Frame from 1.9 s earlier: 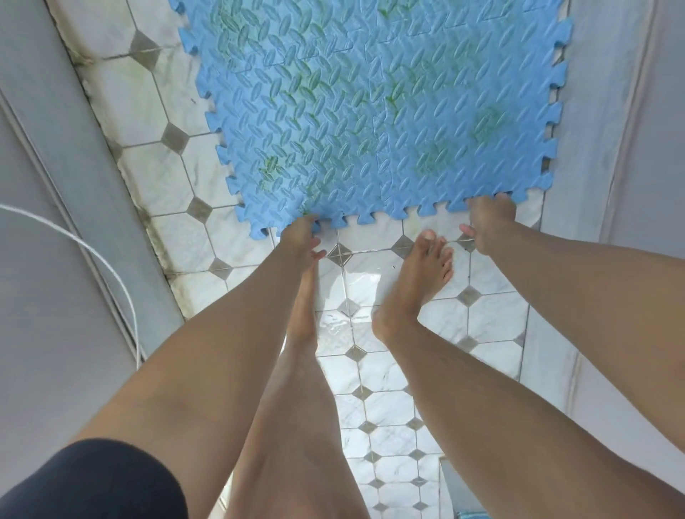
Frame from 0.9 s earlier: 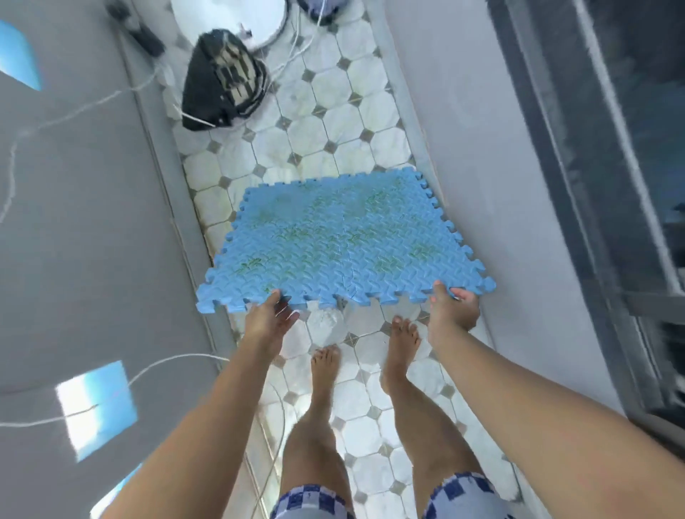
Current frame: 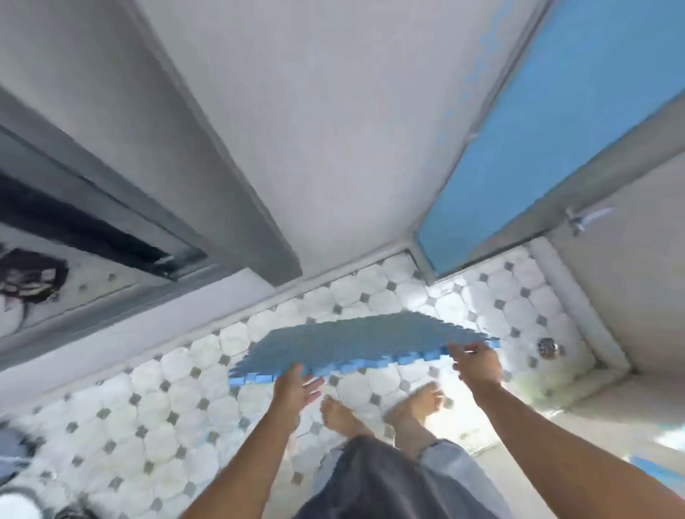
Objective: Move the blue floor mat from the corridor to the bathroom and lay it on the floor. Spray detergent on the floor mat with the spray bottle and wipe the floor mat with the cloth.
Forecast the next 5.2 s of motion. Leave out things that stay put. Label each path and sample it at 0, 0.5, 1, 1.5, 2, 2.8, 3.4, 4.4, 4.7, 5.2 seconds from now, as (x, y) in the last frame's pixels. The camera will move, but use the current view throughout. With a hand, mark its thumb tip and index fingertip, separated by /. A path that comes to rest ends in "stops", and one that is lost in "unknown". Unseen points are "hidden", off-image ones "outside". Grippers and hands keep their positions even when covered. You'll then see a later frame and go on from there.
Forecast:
blue foam floor mat: (353, 342) (471, 338) (515, 338) (550, 313) (542, 318) (507, 333) stops
dark gray and yellow cloth: hidden outside outside outside outside outside outside (629, 297) (502, 301) (469, 284)
pink spray bottle: hidden outside outside outside outside outside outside (572, 385) (461, 387) (468, 396)
left hand: (300, 365)/(305, 365) (485, 312)/(482, 313) (561, 293)/(546, 288) (587, 273)/(561, 261) (571, 281)/(551, 280) outside outside (643, 276)/(637, 287) (517, 291)/(505, 295) (480, 274)/(471, 274)
right hand: (448, 346)/(455, 358) (637, 411)/(636, 423) outside (665, 400)/(669, 408) (635, 396)/(638, 401) outside outside (649, 365)/(671, 356) (510, 362)/(515, 359) (493, 354)/(493, 359)

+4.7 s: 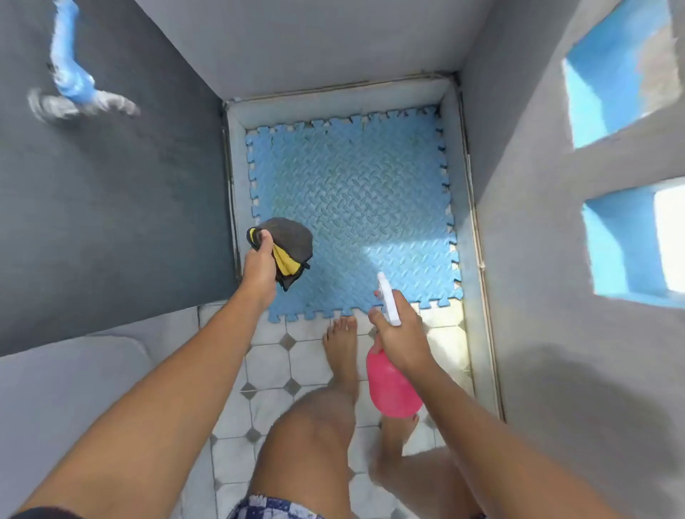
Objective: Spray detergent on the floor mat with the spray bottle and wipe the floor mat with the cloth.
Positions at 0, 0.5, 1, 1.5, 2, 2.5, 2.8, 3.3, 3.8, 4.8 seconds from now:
dark gray and yellow cloth: (284, 249) (278, 227) (251, 237) (307, 278) (288, 287) (283, 291) (309, 283) (302, 228) (265, 234) (378, 202)
pink spray bottle: (393, 372) (420, 322) (405, 322) (414, 317) (413, 322) (415, 313) (408, 314) (412, 311) (398, 317) (452, 262)
left hand: (267, 230)/(274, 243) (265, 216)/(266, 224) (333, 323)/(332, 316) (325, 317)/(324, 296) (310, 316)/(304, 292) (293, 320)/(290, 303) (327, 312)/(327, 293) (319, 252)/(309, 235) (285, 254)/(271, 240) (388, 230)/(384, 210)
right hand: (373, 311)/(372, 295) (367, 279)/(373, 283) (348, 303)/(354, 305) (354, 311)/(354, 308) (352, 315)/(354, 312) (358, 302)/(359, 297) (354, 299)/(356, 296) (373, 277)/(377, 278) (365, 279)/(370, 284) (443, 225)/(446, 222)

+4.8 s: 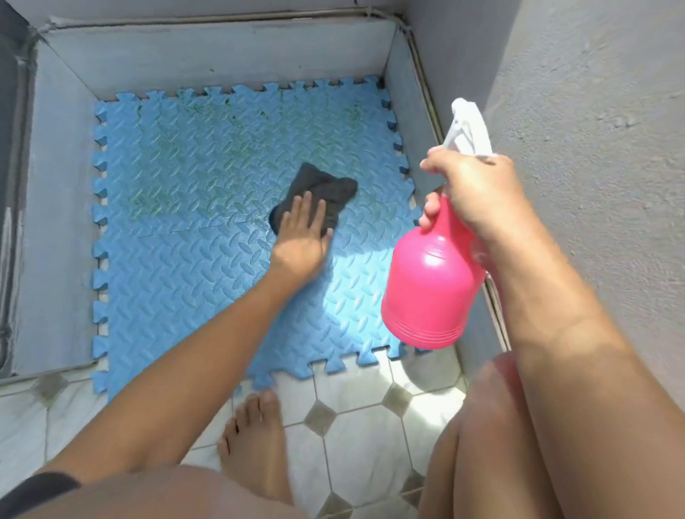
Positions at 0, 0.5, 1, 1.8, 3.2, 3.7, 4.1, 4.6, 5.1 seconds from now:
dark gray and yellow cloth: (312, 200) (374, 257) (341, 247) (116, 250) (280, 295) (110, 242) (111, 233) (119, 234) (247, 166)
pink spray bottle: (433, 273) (429, 257) (422, 257) (338, 366) (335, 324) (312, 320) (279, 300) (253, 268) (288, 242)
left hand: (328, 231)/(320, 203) (380, 300)/(372, 296) (342, 291)/(346, 263) (152, 273)/(121, 253) (287, 350)/(296, 319) (148, 260)/(114, 242) (119, 235)/(111, 231) (133, 237)/(101, 222) (269, 190)/(266, 161)
right hand: (421, 167)/(427, 162) (433, 135)/(444, 145) (405, 137)/(412, 145) (264, 291)/(276, 297) (288, 248)/(290, 250) (257, 248)/(266, 259) (225, 234)/(236, 242) (189, 212)/(201, 217) (253, 178)/(250, 179)

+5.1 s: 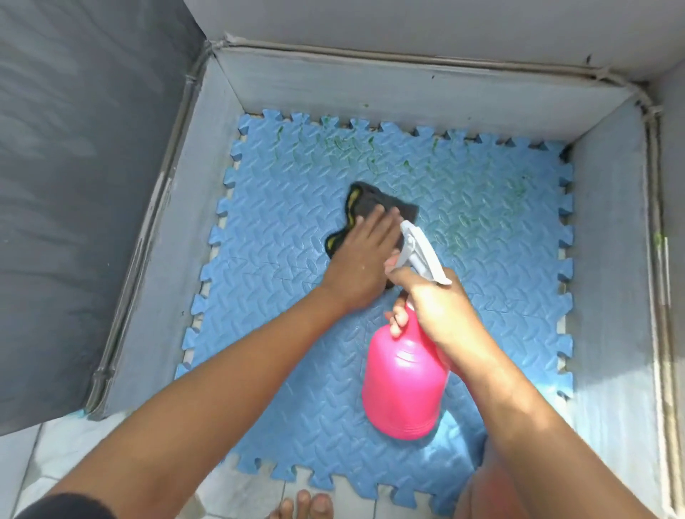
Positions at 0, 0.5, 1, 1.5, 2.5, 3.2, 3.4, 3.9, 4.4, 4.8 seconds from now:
dark gray and yellow cloth: (371, 223) (240, 207) (308, 220) (455, 187) (395, 225) (246, 228) (246, 229) (427, 210) (259, 144) (245, 207)
pink spray bottle: (407, 369) (411, 398) (423, 396) (472, 384) (475, 364) (439, 342) (453, 341) (469, 329) (458, 327) (425, 315)
left hand: (388, 257)/(394, 222) (254, 216)/(235, 193) (325, 235)/(327, 208) (470, 201)/(473, 172) (406, 245)/(407, 214) (260, 239)/(243, 213) (260, 238)/(244, 212) (443, 233)/(453, 210) (262, 150)/(250, 133) (252, 216)/(240, 194)
right hand: (385, 271)/(382, 271) (385, 296)/(394, 306) (437, 290)/(441, 302) (518, 290)/(508, 290) (475, 263)/(476, 274) (397, 246)/(400, 250) (406, 245)/(416, 253) (465, 223)/(456, 225) (416, 226)/(421, 235) (372, 227)/(381, 233)

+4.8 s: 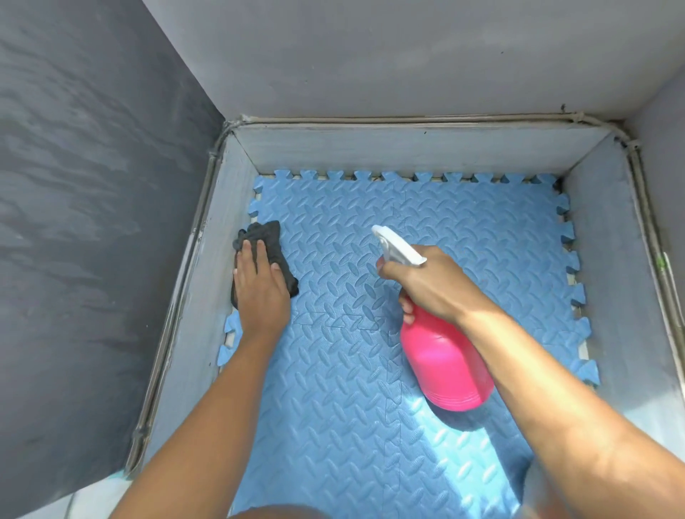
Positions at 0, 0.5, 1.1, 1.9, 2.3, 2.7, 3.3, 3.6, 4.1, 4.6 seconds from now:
dark gray and yellow cloth: (263, 259) (265, 250) (467, 230) (373, 213) (471, 283) (257, 292) (256, 315) (392, 342) (351, 217) (374, 205)
pink spray bottle: (443, 353) (463, 365) (523, 356) (553, 375) (551, 374) (482, 407) outside (489, 468) (515, 411) (587, 380)
left hand: (271, 267)/(258, 247) (275, 255)/(259, 236) (475, 247)/(482, 224) (398, 223)/(395, 199) (485, 310)/(497, 284) (271, 303)/(259, 280) (276, 321)/(262, 299) (404, 372)/(413, 340) (379, 227)/(377, 204) (391, 212)/(384, 189)
right hand: (384, 272)/(393, 277) (402, 279)/(413, 289) (525, 286)/(511, 273) (527, 287)/(511, 279) (528, 286)/(515, 285) (413, 303)/(419, 309) (406, 372)/(409, 381) (459, 336)/(447, 322) (468, 313)/(451, 300) (533, 292)/(519, 276)

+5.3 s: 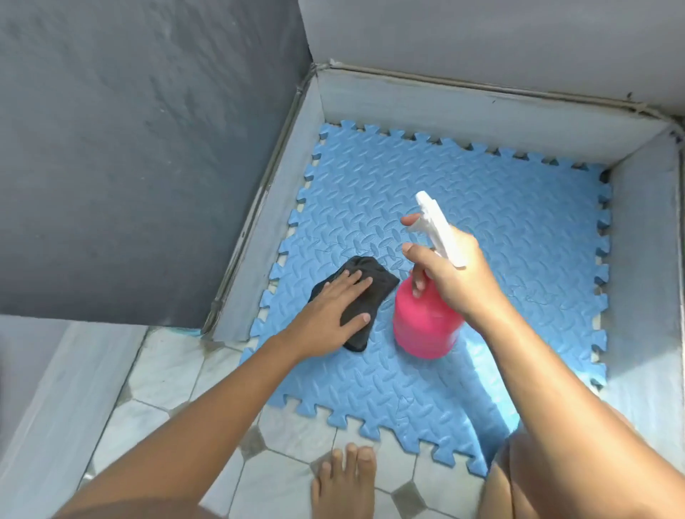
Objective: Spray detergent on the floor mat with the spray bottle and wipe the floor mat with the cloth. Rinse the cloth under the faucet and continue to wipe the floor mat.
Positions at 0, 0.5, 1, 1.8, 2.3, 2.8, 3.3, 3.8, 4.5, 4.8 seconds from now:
dark gray and yellow cloth: (354, 297) (342, 304) (326, 316) (334, 310) (293, 175) outside outside outside outside outside
pink spray bottle: (429, 308) (167, 441) (28, 474) (29, 378) stops
left hand: (366, 315)/(368, 278) (300, 402)/(261, 333) (184, 407)/(117, 392) (209, 381)/(188, 398) (253, 50)/(241, 112) outside unknown
right hand: (405, 245)/(402, 225) (228, 371)/(216, 300) (330, 326)/(316, 313) (363, 305)/(344, 296) (343, 151)/(319, 161) outside outside outside outside outside

